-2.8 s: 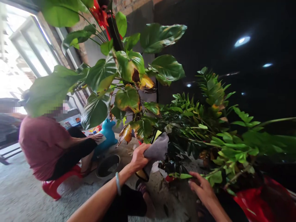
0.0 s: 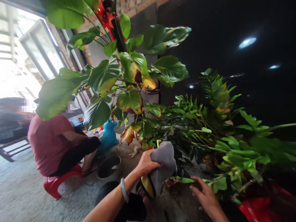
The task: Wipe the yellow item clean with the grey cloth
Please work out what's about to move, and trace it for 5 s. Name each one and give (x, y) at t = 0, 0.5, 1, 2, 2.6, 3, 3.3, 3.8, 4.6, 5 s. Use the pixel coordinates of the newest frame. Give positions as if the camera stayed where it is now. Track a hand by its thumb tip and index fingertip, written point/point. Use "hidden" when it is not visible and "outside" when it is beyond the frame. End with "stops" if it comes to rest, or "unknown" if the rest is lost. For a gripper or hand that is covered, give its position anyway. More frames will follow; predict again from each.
grey and yellow cloth: (162, 165) (168, 165) (173, 163) (182, 161) (184, 167) (185, 163) (179, 170) (176, 171) (177, 171) (184, 165)
left hand: (161, 163)/(159, 155) (166, 166)/(166, 157) (172, 165)/(173, 155) (181, 162)/(180, 154) (183, 170)/(182, 161) (183, 167)/(181, 156) (178, 171)/(175, 162) (177, 173)/(174, 165) (175, 175)/(173, 166) (183, 170)/(179, 158)
right hand: (190, 185)/(188, 178) (192, 185)/(189, 179) (192, 186)/(188, 179) (191, 185)/(188, 179) (190, 185)/(188, 179) (190, 185)/(187, 179) (193, 186)/(188, 180) (193, 186)/(189, 180) (192, 186)/(190, 183) (190, 184)/(190, 184)

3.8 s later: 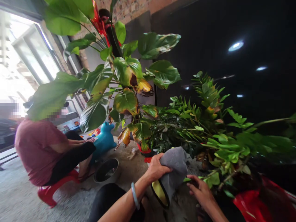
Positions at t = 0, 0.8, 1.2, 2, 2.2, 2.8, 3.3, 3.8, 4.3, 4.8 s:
grey and yellow cloth: (172, 169) (173, 169) (178, 162) (180, 188) (179, 155) (179, 161) (177, 162) (174, 165) (173, 190) (171, 185)
left hand: (172, 171)/(170, 163) (171, 172)/(168, 165) (177, 167)/(174, 156) (179, 188)/(174, 174) (179, 162)/(173, 149) (179, 164)/(173, 154) (175, 163)/(171, 153) (172, 163)/(169, 153) (168, 179)/(172, 171) (167, 174)/(173, 165)
right hand: (188, 183)/(185, 178) (187, 183)/(186, 181) (185, 181)/(185, 181) (195, 181)/(194, 177) (198, 177)/(198, 173) (198, 176)/(197, 171) (197, 177)/(198, 172) (195, 177)/(196, 172) (202, 192)/(202, 185) (207, 195)/(204, 188)

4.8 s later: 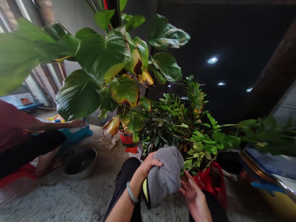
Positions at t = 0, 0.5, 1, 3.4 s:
grey and yellow cloth: (164, 174) (164, 162) (159, 170) (182, 128)
left hand: (162, 165)/(165, 157) (161, 154)/(159, 144) (154, 159)/(158, 153) (150, 145)/(148, 138)
right hand: (190, 178)/(186, 173) (183, 169)/(180, 167) (189, 171)/(186, 171) (177, 136)/(179, 134)

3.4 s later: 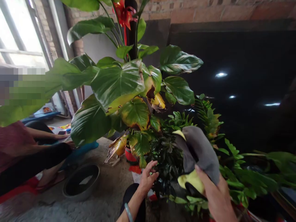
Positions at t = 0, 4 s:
grey and yellow cloth: (198, 158) (189, 185)
left hand: (159, 173)/(157, 162) (156, 174)/(151, 175)
right hand: (192, 169)/(194, 164) (201, 195)/(199, 189)

